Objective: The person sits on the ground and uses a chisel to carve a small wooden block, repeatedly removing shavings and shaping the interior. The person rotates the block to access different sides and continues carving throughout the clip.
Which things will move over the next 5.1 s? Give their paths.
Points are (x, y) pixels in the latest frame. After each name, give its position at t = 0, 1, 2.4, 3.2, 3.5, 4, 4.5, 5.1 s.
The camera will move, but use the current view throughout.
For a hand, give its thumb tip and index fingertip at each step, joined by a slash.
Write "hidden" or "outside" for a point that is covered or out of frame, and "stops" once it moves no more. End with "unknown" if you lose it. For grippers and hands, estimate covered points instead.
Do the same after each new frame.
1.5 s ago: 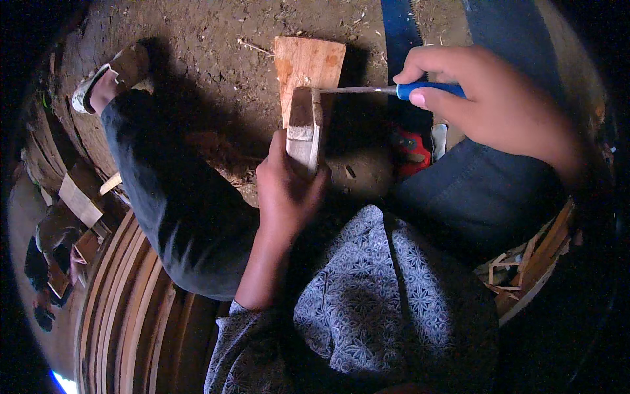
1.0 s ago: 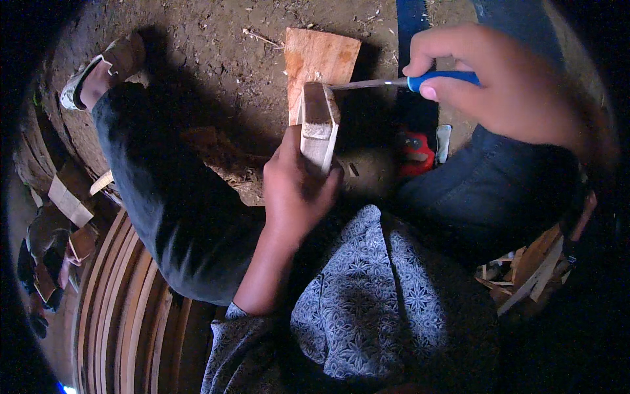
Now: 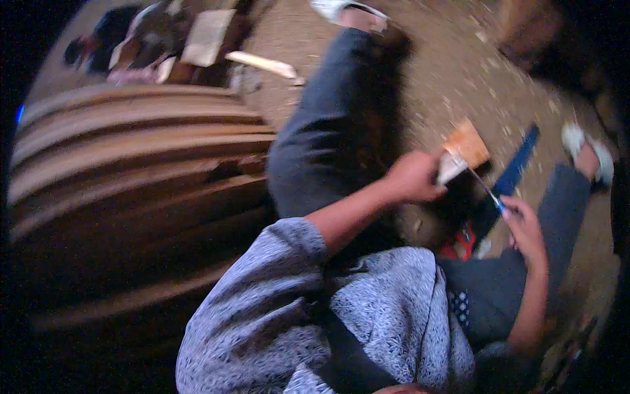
small wooden box-shaped block: (450, 167) (453, 165) (443, 183) stops
blue-handled chisel: (497, 202) (504, 164) (511, 176) (515, 179) (513, 180) (516, 182) (526, 186) (511, 180)
left hand: (439, 189)/(439, 161) (451, 192)/(434, 170) (436, 208)/(437, 185) (437, 207)/(439, 180) stops
right hand: (507, 211)/(504, 198) (552, 159)/(530, 160) (549, 173)/(531, 180) (555, 179)/(537, 183) (554, 179)/(534, 183) (559, 187)/(541, 190) (574, 200)/(555, 201) (550, 179)/(533, 184)

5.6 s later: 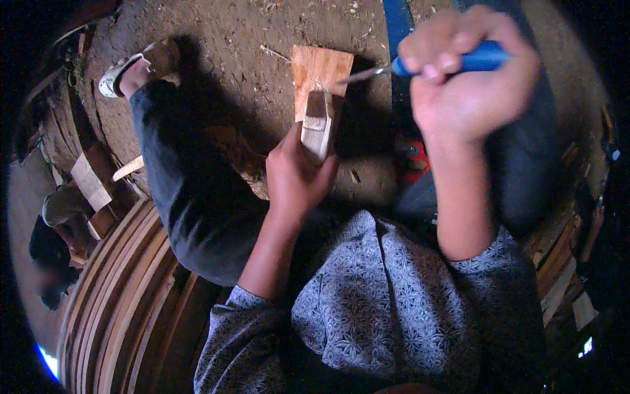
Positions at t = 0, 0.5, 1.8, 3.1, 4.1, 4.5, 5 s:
blue-handled chisel: (396, 67) (362, 81) (358, 70) (375, 68) (349, 80) (360, 78) (401, 64)
right hand: (499, 25)/(471, 53) (430, 19)/(405, 52) (413, 9)/(396, 41) (490, 22)/(449, 49) (397, 23)/(377, 57) (412, 16)/(394, 51) (489, 12)/(457, 43)

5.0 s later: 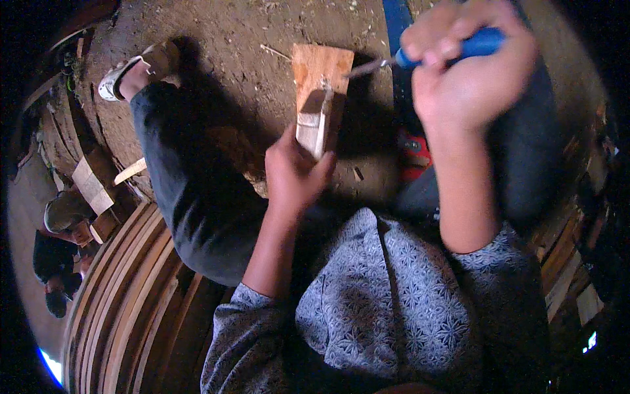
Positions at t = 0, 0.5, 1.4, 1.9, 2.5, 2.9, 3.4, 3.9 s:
small wooden box-shaped block: (314, 121) (312, 121) (314, 121) (328, 123) (334, 124) (331, 121) (333, 125) (289, 117)
blue-handled chisel: (399, 60) (372, 76) (370, 74) (390, 64) (352, 81) (353, 79) (369, 80) (369, 94)
left hand: (330, 151)/(311, 124) (328, 151)/(311, 123) (330, 153)/(311, 126) (343, 157)/(316, 121) (348, 157)/(327, 127) (348, 157)/(323, 121) (354, 144)/(296, 112) (332, 134)/(239, 103)
right hand: (482, 7)/(453, 38) (444, 11)/(414, 51) (424, 16)/(407, 45) (506, 23)/(470, 47) (423, 23)/(394, 52) (404, 22)/(387, 56) (429, 26)/(403, 50) (432, 25)/(405, 57)

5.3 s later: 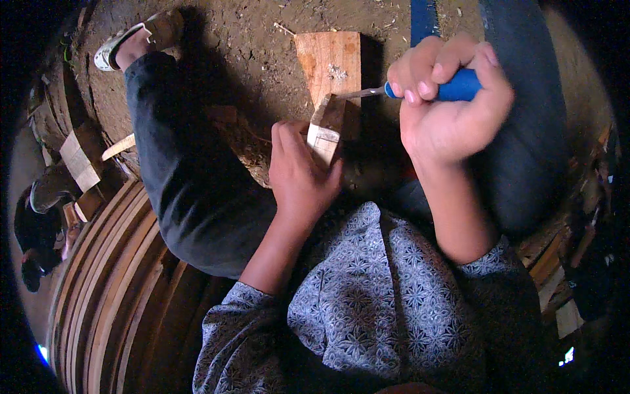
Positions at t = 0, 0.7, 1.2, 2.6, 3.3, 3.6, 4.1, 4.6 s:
small wooden box-shaped block: (326, 131) (341, 129) (346, 122) (340, 120) (334, 124) (327, 119) (314, 115) (317, 116)
blue-handled chisel: (388, 90) (410, 106) (370, 92) (400, 86) (401, 80) (386, 85) (429, 69) (403, 74)
left hand: (332, 154)/(306, 126) (345, 155)/(319, 129) (350, 149)/(324, 120) (351, 144)/(324, 113) (349, 143)/(319, 121) (345, 138)/(316, 119) (304, 97)/(285, 86) (311, 96)/(278, 80)
right hand: (490, 56)/(448, 77) (591, 135)/(537, 143) (475, 51)/(433, 79) (484, 42)/(451, 76) (477, 17)/(451, 54) (441, 17)/(418, 58) (521, 29)/(491, 54) (473, 28)/(442, 62)

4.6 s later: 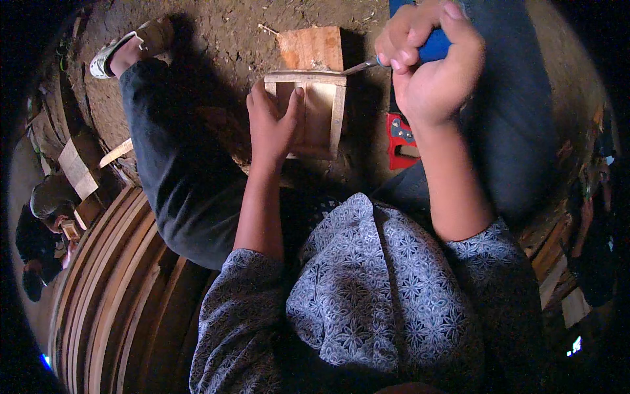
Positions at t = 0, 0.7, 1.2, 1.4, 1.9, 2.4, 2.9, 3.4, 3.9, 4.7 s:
small wooden box-shaped block: (306, 112) (296, 106) (295, 103) (294, 102) (282, 94) (278, 70) (286, 83) (285, 80) (278, 81) (336, 150)
blue-handled chisel: (381, 60) (366, 75) (355, 68) (352, 68) (328, 82) (338, 50) (333, 62) (346, 73) (356, 62) (351, 67)
left hand: (300, 93)/(266, 79) (318, 99)/(259, 51) (323, 108)/(268, 54) (322, 106)/(268, 53) (305, 95)/(270, 44) (295, 81)/(250, 44) (318, 96)/(275, 44) (310, 93)/(270, 45) (287, 100)/(263, 49) (296, 140)/(327, 131)
right hand: (448, 8)/(420, 45) (421, 19)/(396, 57) (421, 6)/(388, 48) (413, 2)/(384, 42) (345, 23)/(349, 62) (336, 4)/(329, 36) outside/(353, 42) (354, 62)/(343, 68) (407, 62)/(376, 56) (381, 87)/(366, 66)

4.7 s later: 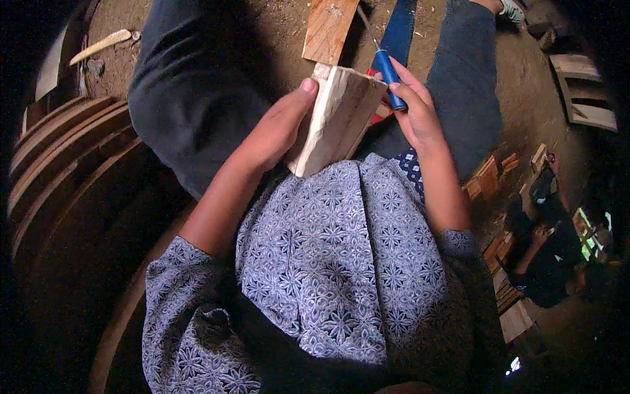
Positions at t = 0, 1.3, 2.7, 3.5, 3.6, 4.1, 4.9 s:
small wooden box-shaped block: (333, 118) (309, 35) (361, 71) (290, 6) (288, 8) (301, 8) (313, 23)
blue-handled chisel: (380, 52) (392, 74) (408, 60) (358, 59) (355, 53) (362, 53) (394, 54)
left hand: (312, 81)/(334, 95) (315, 66)/(306, 22) (372, 120)/(370, 51) (304, 22)/(281, 9) (303, 20)/(278, 9) (316, 21)/(292, 8) (332, 39)/(304, 6)
right hand: (401, 78)/(390, 60) (394, 98)/(396, 68) (391, 49)/(383, 48) (354, 52)/(350, 26) (349, 49)/(345, 23) (350, 53)/(341, 28) (389, 52)/(385, 27)

